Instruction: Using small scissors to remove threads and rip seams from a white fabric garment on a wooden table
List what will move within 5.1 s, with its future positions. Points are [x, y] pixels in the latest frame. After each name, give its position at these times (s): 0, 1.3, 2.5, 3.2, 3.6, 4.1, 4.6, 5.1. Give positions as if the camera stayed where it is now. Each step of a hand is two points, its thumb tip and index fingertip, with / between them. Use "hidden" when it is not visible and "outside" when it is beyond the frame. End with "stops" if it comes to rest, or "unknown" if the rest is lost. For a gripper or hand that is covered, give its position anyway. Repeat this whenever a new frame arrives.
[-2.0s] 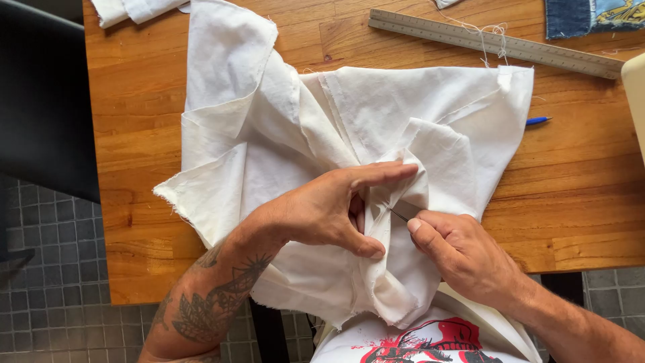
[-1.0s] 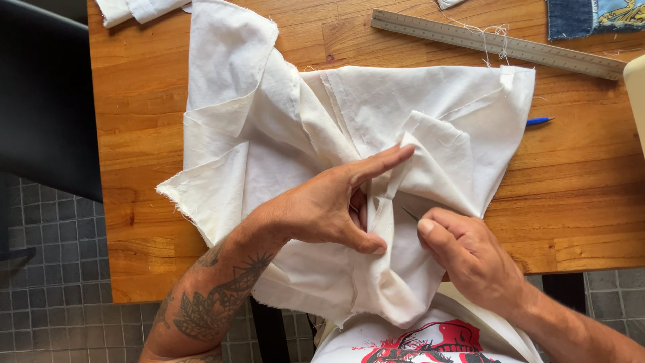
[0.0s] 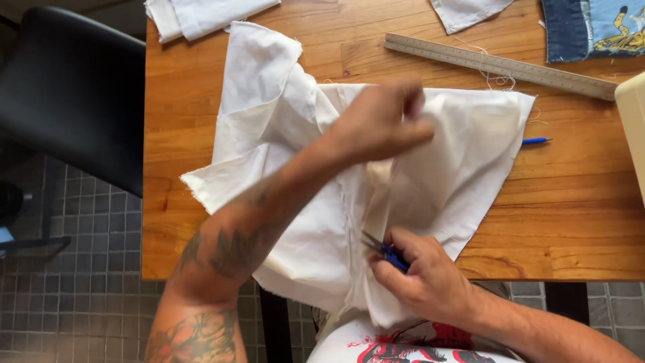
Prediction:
white fabric garment: [343, 176] [353, 167] [361, 147] [364, 164] stops
small blue-handled thread scissors: [388, 253] [392, 267] [516, 91] [416, 181] [412, 184] [414, 180] stops
left hand: [423, 127]/[410, 120] [384, 189]/[389, 195] [389, 170]/[398, 145] [390, 177]/[401, 148] [389, 184]/[402, 152] [388, 191]/[408, 142] [388, 192]/[409, 140] [386, 197]/[409, 137]
right hand: [374, 261]/[390, 267] [385, 277]/[408, 273] [499, 68]/[508, 80] [410, 185]/[430, 200] [407, 187]/[434, 204] [411, 182]/[442, 202] [408, 182]/[441, 202] [411, 180]/[446, 198]

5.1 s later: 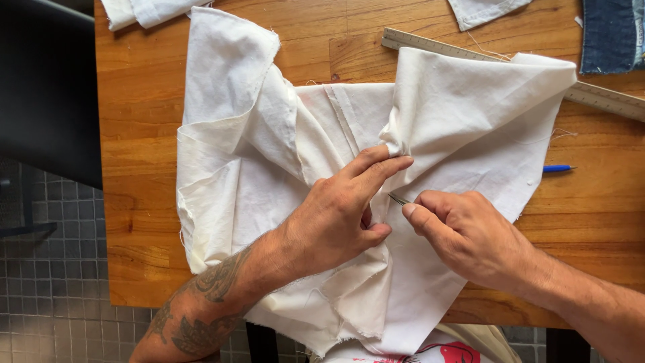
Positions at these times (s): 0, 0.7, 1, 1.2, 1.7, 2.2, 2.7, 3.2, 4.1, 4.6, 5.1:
small blue-handled thread scissors: [408, 205] [421, 211] [422, 204] [418, 214] [422, 239] [420, 251] [413, 249] [416, 209] [413, 202] stops
left hand: [380, 229]/[409, 164] [373, 242]/[409, 147] [395, 279]/[411, 133] [385, 163]/[388, 125] [382, 200]/[401, 183] [387, 191]/[409, 165] [396, 210]/[407, 163] [390, 209]/[410, 170] [383, 219]/[416, 163] [380, 224]/[418, 148] [377, 232]/[421, 152]
right hand: [409, 208]/[448, 231] [406, 218]/[445, 236] [393, 216]/[390, 212] [391, 227]/[395, 228] [397, 245]/[401, 243] [398, 255]/[403, 252] [397, 266]/[411, 261] [411, 216]/[440, 235] [410, 208]/[447, 231] [412, 207]/[448, 230] [413, 203]/[450, 228]

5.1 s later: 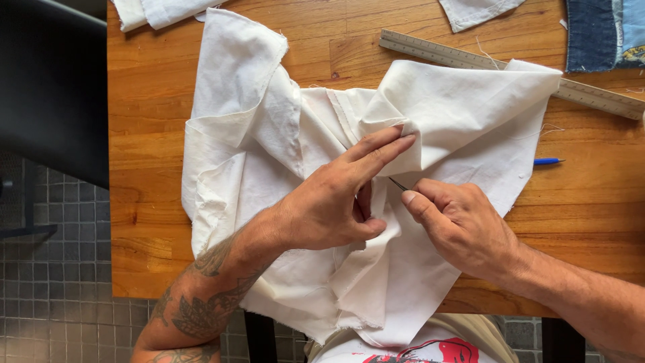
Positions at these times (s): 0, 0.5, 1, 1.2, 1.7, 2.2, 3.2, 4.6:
white fabric garment: [352, 189] [351, 190] [351, 190] [350, 190] [353, 194] [352, 194] [348, 197] [291, 167]
small blue-handled thread scissors: [406, 190] [404, 192] [405, 191] [443, 203] [496, 103] [476, 117] [439, 96] [313, 170]
left hand: [373, 220]/[414, 141] [374, 226]/[419, 143] [377, 231]/[423, 147] [371, 219]/[413, 131] [344, 208]/[388, 110] [426, 192]/[372, 156] [388, 185]/[355, 183] [272, 170]/[262, 173]
right hand: [408, 195]/[444, 219] [403, 196]/[437, 221] [405, 196]/[435, 223] [401, 214]/[431, 206] [458, 99]/[471, 114] [453, 116]/[460, 133] [409, 91]/[420, 96] [318, 166]/[347, 195]

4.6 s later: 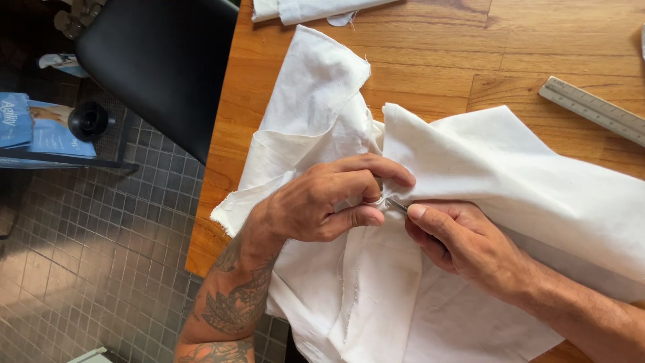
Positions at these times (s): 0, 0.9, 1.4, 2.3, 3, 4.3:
white fabric garment: [398, 217] [397, 217] [395, 218] [395, 217] [394, 220] [385, 228]
left hand: [380, 217]/[362, 210] [380, 221]/[364, 213] [377, 224]/[358, 219] [378, 220]/[359, 222] [376, 225]/[358, 226] [369, 233]/[354, 241]

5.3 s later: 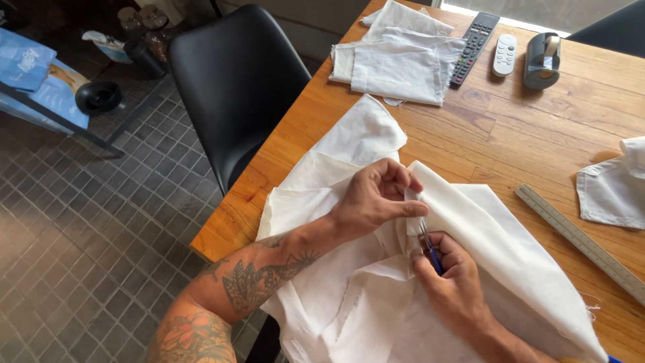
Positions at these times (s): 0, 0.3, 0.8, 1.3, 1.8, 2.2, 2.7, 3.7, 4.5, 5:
white fabric garment: [408, 252] [407, 257] [398, 251] [392, 249] [380, 248] [393, 242] [394, 238] [401, 232] [406, 239] [407, 240]
small blue-handled thread scissors: [429, 249] [426, 265] [424, 267] [422, 267] [430, 273] [438, 262] [430, 277] [432, 239] [431, 246] [429, 245]
left hand: [423, 212]/[404, 187] [408, 233]/[438, 198] [426, 215]/[432, 209] [434, 227]/[452, 205] [470, 158]/[486, 162] [445, 196]/[430, 193] [424, 230]/[434, 233] [415, 228]/[434, 198] [414, 233]/[439, 205] [416, 235]/[440, 198]
right hand: [414, 252]/[415, 255] [412, 265]/[408, 253] [414, 271]/[407, 258] [410, 269]/[412, 261] [412, 268]/[426, 278] [424, 254]/[429, 258] [410, 268]/[422, 256] [426, 243]/[425, 254] [422, 238]/[425, 260] [423, 237]/[426, 260]

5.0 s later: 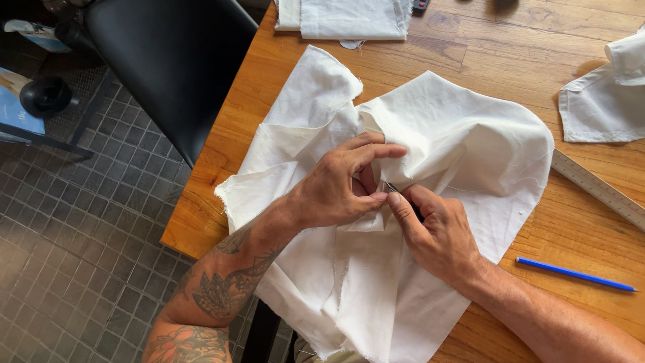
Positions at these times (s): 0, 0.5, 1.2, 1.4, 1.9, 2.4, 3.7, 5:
small blue-handled thread scissors: [404, 199] [404, 199] [403, 197] [403, 197] [402, 196] [411, 196] [396, 251] [401, 196]
left hand: [386, 192]/[405, 148] [385, 192]/[404, 146] [384, 196]/[404, 144] [383, 197]/[405, 141] [381, 195]/[405, 138] [386, 199]/[397, 122] [365, 163]/[387, 136] [381, 197]/[406, 150]
right hand: [396, 192]/[403, 214] [395, 193]/[402, 216] [398, 192]/[406, 218] [398, 194]/[405, 217] [397, 194]/[404, 215] [398, 193]/[404, 208] [380, 246]/[382, 249] [398, 201]/[403, 207]

